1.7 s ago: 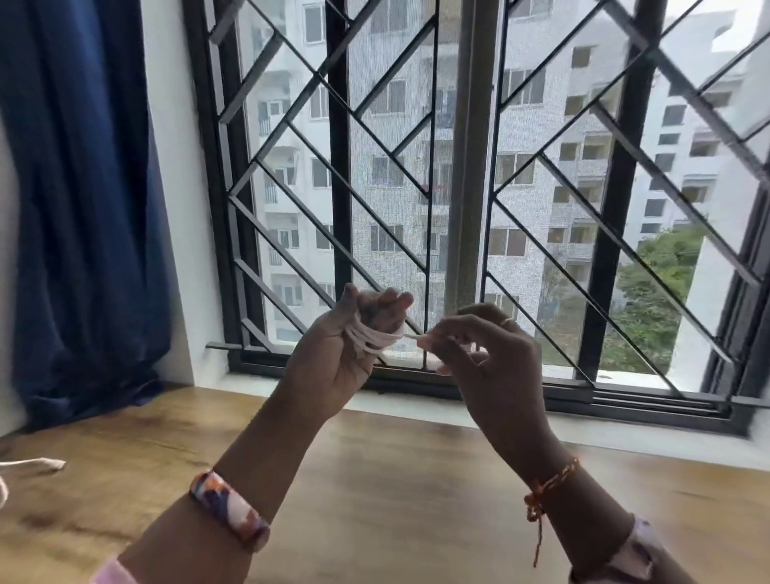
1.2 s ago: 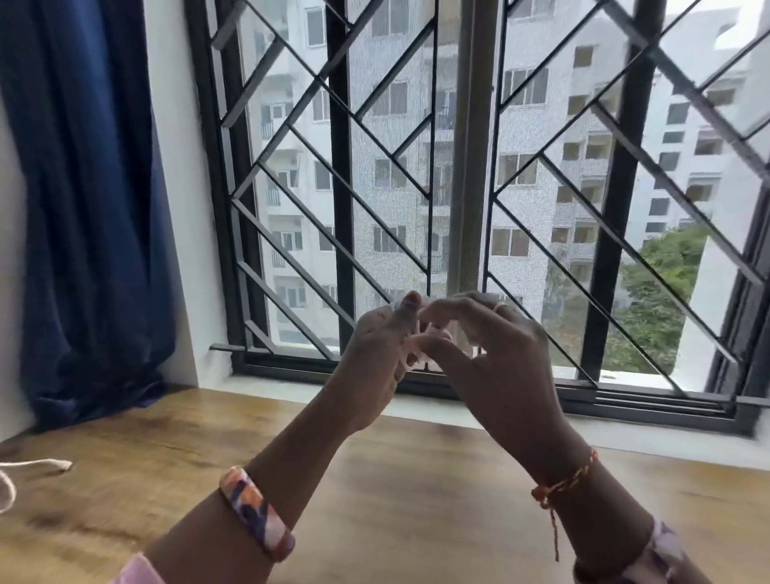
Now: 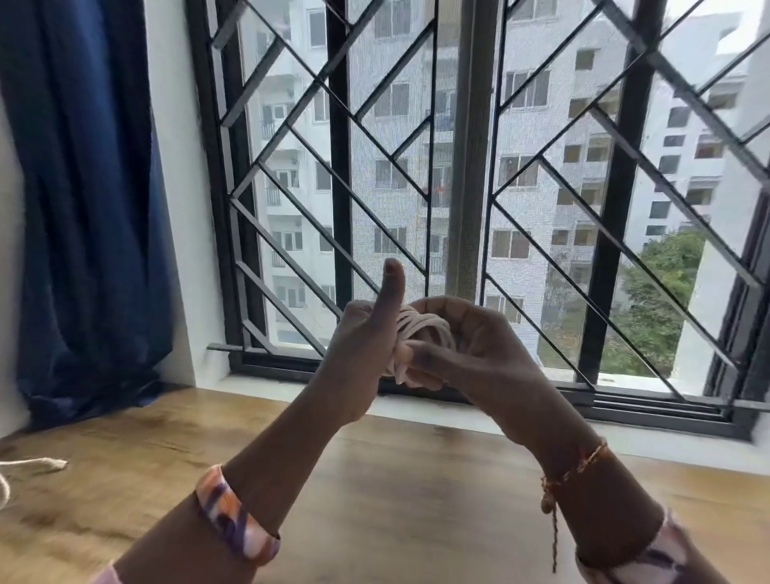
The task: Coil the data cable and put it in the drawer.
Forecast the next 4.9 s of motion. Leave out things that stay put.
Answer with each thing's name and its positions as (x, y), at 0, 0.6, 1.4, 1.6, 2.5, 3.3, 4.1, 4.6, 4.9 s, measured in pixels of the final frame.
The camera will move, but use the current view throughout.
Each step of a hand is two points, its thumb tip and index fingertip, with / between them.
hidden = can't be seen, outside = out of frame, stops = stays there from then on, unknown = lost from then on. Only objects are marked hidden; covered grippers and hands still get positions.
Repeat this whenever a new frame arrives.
white data cable: (421, 341) (424, 343) (414, 326) (416, 330) (356, 294) (398, 341) (407, 346) (364, 332) (280, 313)
left hand: (401, 259)/(419, 343) (430, 357)/(423, 347) (405, 313)/(412, 333) (392, 318)/(402, 342) (355, 307)/(368, 310) (383, 314)/(381, 312) (413, 300)/(411, 332) (355, 308)/(371, 315) (272, 302)/(290, 312)
right hand: (389, 359)/(395, 328) (411, 321)/(420, 330) (419, 347)/(399, 338) (414, 349)/(394, 343) (404, 372)/(390, 381) (385, 344)/(377, 302) (411, 315)/(388, 302) (370, 327)/(364, 294) (353, 394)/(331, 395)

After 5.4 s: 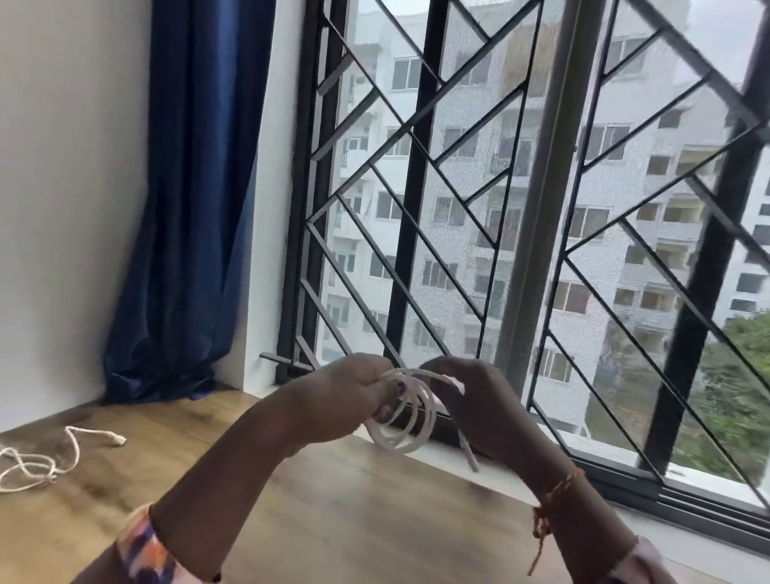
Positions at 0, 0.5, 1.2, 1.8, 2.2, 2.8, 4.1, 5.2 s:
white data cable: (403, 411) (366, 339) (380, 371) (422, 390) (436, 391) (437, 397) (418, 422) (443, 418)
left hand: (402, 372)/(400, 401) (359, 325)/(377, 336) (377, 338)/(400, 358) (438, 376)/(441, 397) (439, 365)/(440, 402) (434, 380)/(442, 402) (430, 383)/(414, 373) (446, 391)/(421, 420)
right hand: (421, 379)/(406, 373) (394, 406)/(388, 398) (385, 432)/(383, 432) (396, 423)/(385, 412) (406, 405)/(423, 366) (440, 406)/(429, 352) (405, 420)/(397, 409) (439, 389)/(437, 382)

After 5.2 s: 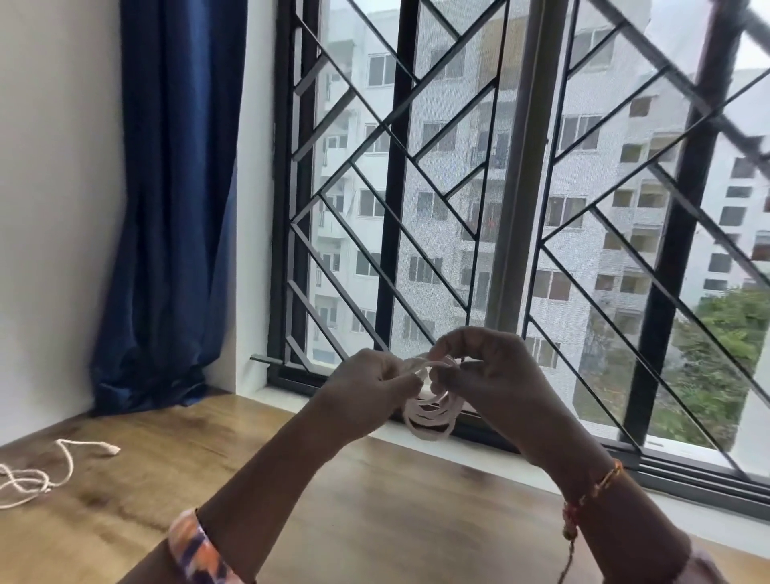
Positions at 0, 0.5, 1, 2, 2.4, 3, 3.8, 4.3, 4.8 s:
white data cable: (432, 401) (442, 363) (424, 357) (448, 395) (456, 391) (471, 368) (444, 331) (422, 329) (452, 347)
left hand: (433, 375)/(411, 404) (444, 336)/(427, 377) (412, 329)/(404, 366) (448, 356)/(438, 400) (465, 352)/(459, 397) (465, 354)/(458, 365) (418, 315)/(431, 348) (396, 308)/(406, 335) (436, 335)/(407, 391)
right hand: (426, 374)/(424, 367) (447, 361)/(424, 345) (484, 336)/(481, 341) (447, 370)/(440, 352) (450, 403)/(443, 347) (448, 377)/(463, 355) (512, 308)/(503, 323) (460, 341)/(465, 321) (536, 302)/(526, 313)

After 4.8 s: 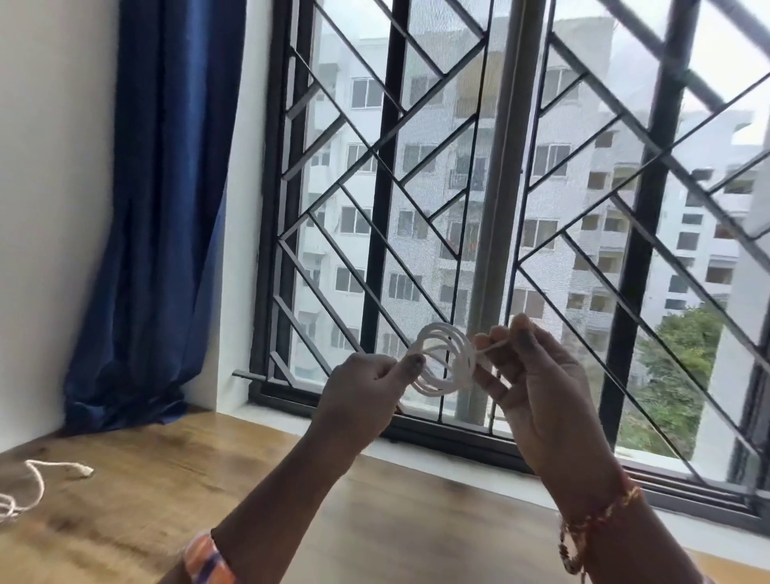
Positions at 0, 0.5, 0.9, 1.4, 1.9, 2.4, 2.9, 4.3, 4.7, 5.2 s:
white data cable: (442, 359) (411, 371) (377, 364) (229, 536) hidden hidden hidden hidden hidden hidden
left hand: (426, 348)/(399, 400) (411, 371)/(435, 378) (356, 390)/(386, 369) (271, 513)/(260, 499) unknown
right hand: (516, 318)/(507, 328) (402, 351)/(422, 332) (402, 342)/(403, 316) (352, 428)/(299, 413) unknown

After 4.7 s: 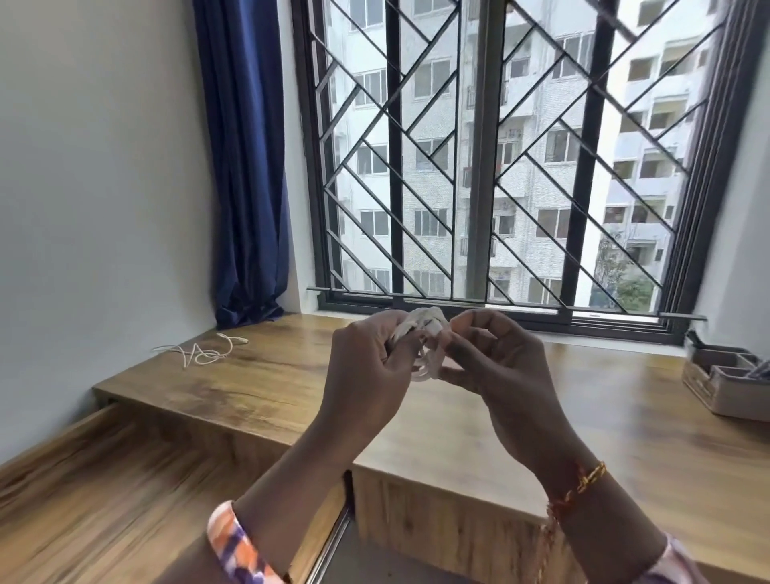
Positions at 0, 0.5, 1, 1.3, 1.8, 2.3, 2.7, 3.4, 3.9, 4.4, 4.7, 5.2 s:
white data cable: (422, 342) (365, 359) (298, 389) (286, 416) (232, 457) (258, 478) (269, 473) hidden hidden (277, 477) hidden hidden
white data cable: (202, 353) (202, 353) (202, 353) (202, 353) (202, 353) (202, 353) (202, 353) (202, 353) (226, 372) (242, 393) (249, 397) (356, 394)
left hand: (428, 322)/(427, 330) (383, 343)/(383, 341) (308, 370)/(317, 362) (297, 405)/(307, 406) (235, 489)/(245, 473) (261, 504)/(251, 498) (260, 487)/(255, 490) (214, 362)/(200, 347) (279, 404)/(293, 378) (289, 425)/(310, 407) (300, 425)/(313, 406) (425, 347)/(436, 334)
right hand: (440, 331)/(441, 332) (382, 353)/(392, 345) (307, 397)/(320, 376) (305, 417)/(310, 400) (250, 456)/(254, 448) (311, 423)/(319, 424) (310, 422)/(320, 425) (276, 396)/(288, 394) (281, 384)/(277, 360) (326, 429)/(320, 426) (332, 421)/(325, 420) (460, 344)/(454, 339)

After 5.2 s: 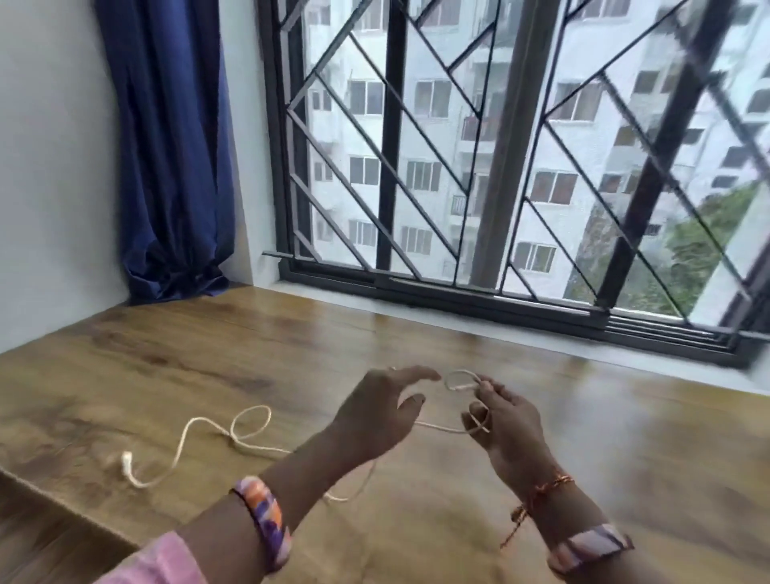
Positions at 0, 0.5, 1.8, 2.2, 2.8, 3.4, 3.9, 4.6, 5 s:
white data cable: (301, 455) (656, 216) (570, 108) (737, 91) (588, 92) (596, 140) (608, 80) (723, 60) (670, 55)
left hand: (420, 397)/(440, 372) (592, 112)/(624, 112) (577, 20)/(557, 23) outside (618, 88)/(602, 82) (640, 72)/(645, 98) (635, 96)/(620, 102) outside (724, 52)/(703, 70)
right hand: (477, 386)/(468, 377) (648, 187)/(637, 178) (700, 181)/(680, 190) outside (674, 222)/(687, 242) (679, 258)/(690, 213) (635, 216)/(639, 203) (709, 173)/(714, 195) (681, 180)/(701, 188)

